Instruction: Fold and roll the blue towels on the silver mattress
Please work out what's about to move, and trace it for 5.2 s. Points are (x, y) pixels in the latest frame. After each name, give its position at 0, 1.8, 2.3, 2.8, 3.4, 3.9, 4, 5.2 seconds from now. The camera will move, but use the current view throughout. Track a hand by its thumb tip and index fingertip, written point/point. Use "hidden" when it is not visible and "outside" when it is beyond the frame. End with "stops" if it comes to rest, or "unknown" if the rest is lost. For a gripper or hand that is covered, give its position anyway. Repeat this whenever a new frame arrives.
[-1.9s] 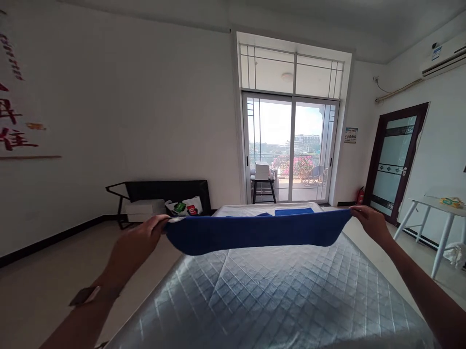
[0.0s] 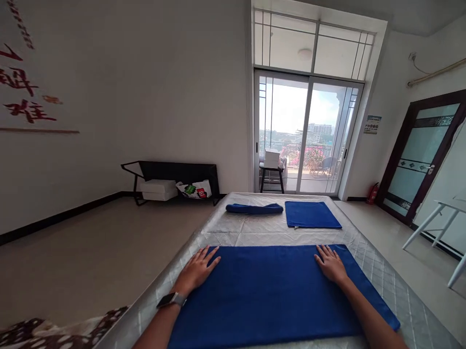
left hand: (218, 258)/(216, 246) (215, 260)/(213, 248) (215, 261)/(215, 249) (210, 262)/(211, 250) (210, 262)/(214, 251) (208, 266)/(211, 254) (210, 263)/(213, 250) (214, 260)/(214, 248)
right hand: (314, 253)/(315, 243) (314, 246)/(316, 236) (300, 255)/(304, 244) (336, 250)/(343, 244) (259, 267)/(266, 251) (338, 251)/(343, 243) (341, 251)/(346, 243) (349, 279)/(352, 273)

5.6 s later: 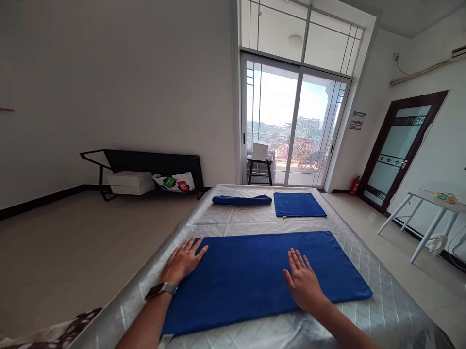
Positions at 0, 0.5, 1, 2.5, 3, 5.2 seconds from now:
blue towel: (262, 275) (262, 275) (262, 275) hidden hidden (233, 278)
left hand: (200, 251)/(200, 239) (199, 253)/(200, 241) (201, 252)/(200, 241) (197, 253)/(198, 242) (197, 255)/(199, 243) (200, 296)/(198, 312)
right hand: (284, 269)/(287, 252) (300, 264)/(306, 250) (307, 252)/(310, 243) (321, 236)/(326, 229) (269, 250)/(269, 240) (246, 217)/(239, 217)

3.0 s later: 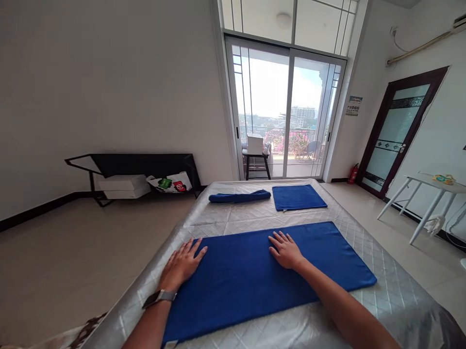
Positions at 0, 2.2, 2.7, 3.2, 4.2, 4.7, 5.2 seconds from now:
blue towel: hidden (235, 277) (219, 277) (212, 280) (296, 262) (347, 250) (277, 263)
left hand: (197, 255)/(199, 242) (201, 299)/(202, 314) unknown
right hand: (271, 245)/(270, 234) (244, 213)/(237, 214) (194, 239)/(189, 241) (201, 229)/(191, 231) (330, 185)/(324, 184) (339, 168)/(335, 168) (260, 238)/(262, 229)

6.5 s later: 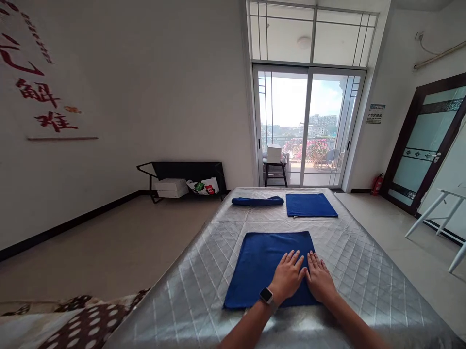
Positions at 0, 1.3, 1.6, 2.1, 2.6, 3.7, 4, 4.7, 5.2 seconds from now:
left hand: (305, 268)/(305, 257) (303, 246)/(301, 237) (264, 242)/(258, 234) (250, 242)/(248, 235) (289, 252)/(290, 244) (282, 242)/(281, 234) (284, 247)/(284, 239) unknown
right hand: (304, 268)/(307, 253) (300, 241)/(302, 232) stops

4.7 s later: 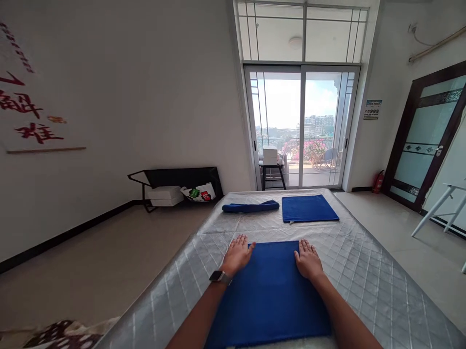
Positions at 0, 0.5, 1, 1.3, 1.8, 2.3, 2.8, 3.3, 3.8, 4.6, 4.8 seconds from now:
right hand: (295, 250)/(299, 239) (296, 250)/(299, 239) (295, 249)/(299, 239) (296, 251)/(299, 239) (296, 249)/(300, 238) (298, 258)/(300, 245) (299, 275)/(302, 258) (298, 274)/(302, 258) (300, 286)/(304, 267) (301, 300)/(305, 277) (301, 300)/(305, 276)

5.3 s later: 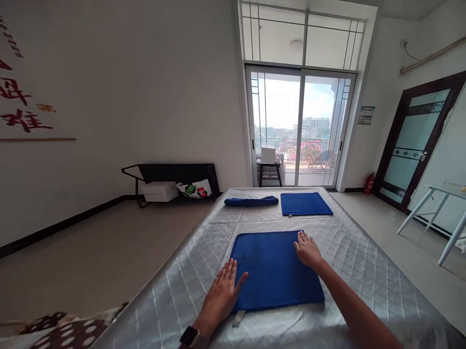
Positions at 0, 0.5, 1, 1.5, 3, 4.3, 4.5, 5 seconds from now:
left hand: (244, 278)/(237, 261) (269, 253)/(261, 243) (267, 239)/(262, 233) (258, 236)/(252, 230) (253, 241)/(245, 234) (251, 254)/(242, 245) (250, 253)/(241, 244) (305, 269)/(298, 254)
right hand: (295, 242)/(298, 233) (292, 239)/(296, 230) (292, 239)/(296, 231) (292, 239)/(296, 230) (298, 249)/(301, 239) (297, 251)/(299, 239) (297, 259)/(300, 247) (299, 265)/(300, 250)

